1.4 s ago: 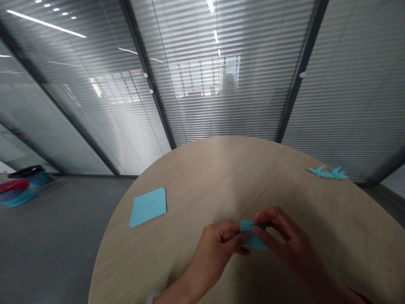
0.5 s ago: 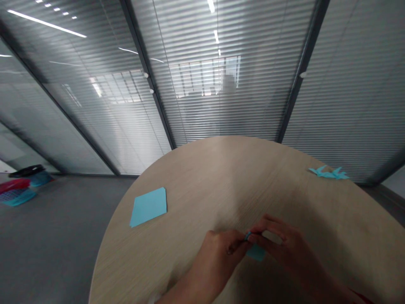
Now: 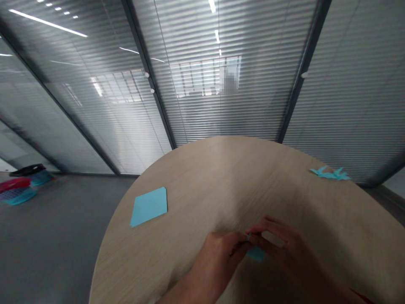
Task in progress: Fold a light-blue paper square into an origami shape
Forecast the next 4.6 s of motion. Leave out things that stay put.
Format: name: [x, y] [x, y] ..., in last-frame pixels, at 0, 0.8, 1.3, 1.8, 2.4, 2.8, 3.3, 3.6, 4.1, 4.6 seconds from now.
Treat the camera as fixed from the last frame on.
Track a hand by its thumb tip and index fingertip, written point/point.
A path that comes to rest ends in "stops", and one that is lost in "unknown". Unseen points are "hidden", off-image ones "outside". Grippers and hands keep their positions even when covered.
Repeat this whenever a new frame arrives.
folded light-blue paper: [255, 251] [250, 234] [248, 237] [245, 232] [246, 239] [245, 238] [243, 246] [245, 238] [245, 237] [243, 236]
left hand: [253, 245]/[257, 248] [244, 231]/[242, 239] [238, 225]/[242, 238] [238, 223]/[239, 242] [237, 228]/[240, 248] [237, 227]/[242, 242] [234, 229]/[236, 247] [235, 224]/[238, 235] [234, 226]/[236, 240] [234, 223]/[238, 237]
right hand: [251, 236]/[249, 240] [257, 224]/[256, 228] [254, 224]/[254, 229] [256, 225]/[257, 232] [256, 229]/[255, 234] [256, 230]/[255, 237] [253, 235]/[254, 240] [256, 229]/[256, 235] [256, 228]/[257, 233] [254, 230]/[255, 239]

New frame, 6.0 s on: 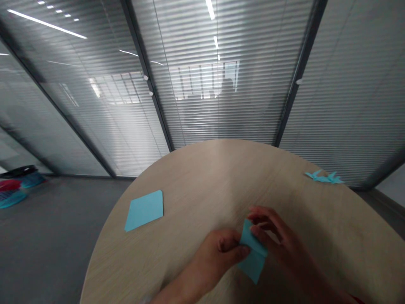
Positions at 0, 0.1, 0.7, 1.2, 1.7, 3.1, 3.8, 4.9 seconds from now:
folded light-blue paper: [252, 252] [248, 240] [244, 237] [245, 232] [251, 238] [249, 245] [243, 241] [244, 242]
left hand: [253, 251]/[250, 258] [250, 243]/[249, 252] [230, 216]/[243, 248] [248, 233]/[255, 241] [248, 245]/[252, 250] [242, 248]/[246, 245] [238, 234]/[240, 239] [232, 232]/[232, 248]
right hand: [253, 226]/[249, 213] [252, 229]/[249, 216] [258, 248]/[247, 243] [251, 244]/[249, 246] [252, 234]/[253, 223] [251, 234]/[250, 237] [254, 232]/[253, 236] [253, 233]/[254, 242]

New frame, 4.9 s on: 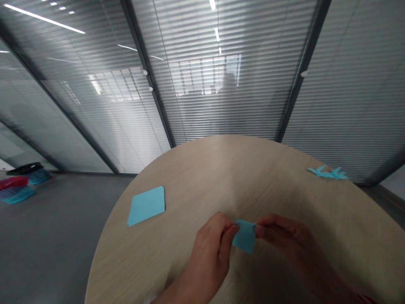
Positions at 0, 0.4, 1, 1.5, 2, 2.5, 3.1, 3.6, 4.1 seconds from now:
folded light-blue paper: [244, 236] [244, 239] [243, 228] [244, 231] [246, 236] [249, 241] [245, 242] [250, 244] [258, 241]
left hand: [232, 226]/[233, 243] [232, 229]/[234, 247] [234, 219]/[240, 212] [243, 227]/[248, 215] [241, 234]/[251, 229] [242, 232]/[243, 241] [236, 228]/[239, 241] [225, 213]/[245, 220] [251, 240]/[257, 232]
right hand: [254, 228]/[255, 236] [255, 229]/[254, 239] [255, 236]/[253, 237] [250, 241]/[257, 249] [256, 226]/[256, 230] [260, 221]/[259, 227] [258, 234]/[254, 235] [261, 221]/[259, 225] [262, 225]/[259, 225]

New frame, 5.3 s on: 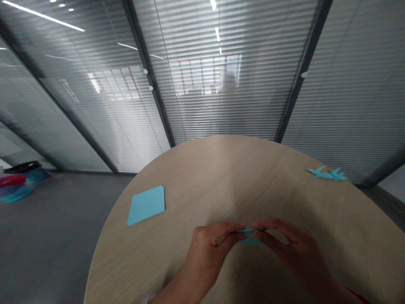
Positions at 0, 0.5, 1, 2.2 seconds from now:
folded light-blue paper: [250, 236] [251, 238] [240, 237] [245, 237]
left hand: [241, 235]/[248, 233] [243, 233]/[247, 234] [232, 223]/[236, 235] [245, 226]/[250, 228]
right hand: [254, 233]/[253, 233] [255, 231]/[254, 234] [250, 236]/[248, 242] [251, 231]/[254, 236]

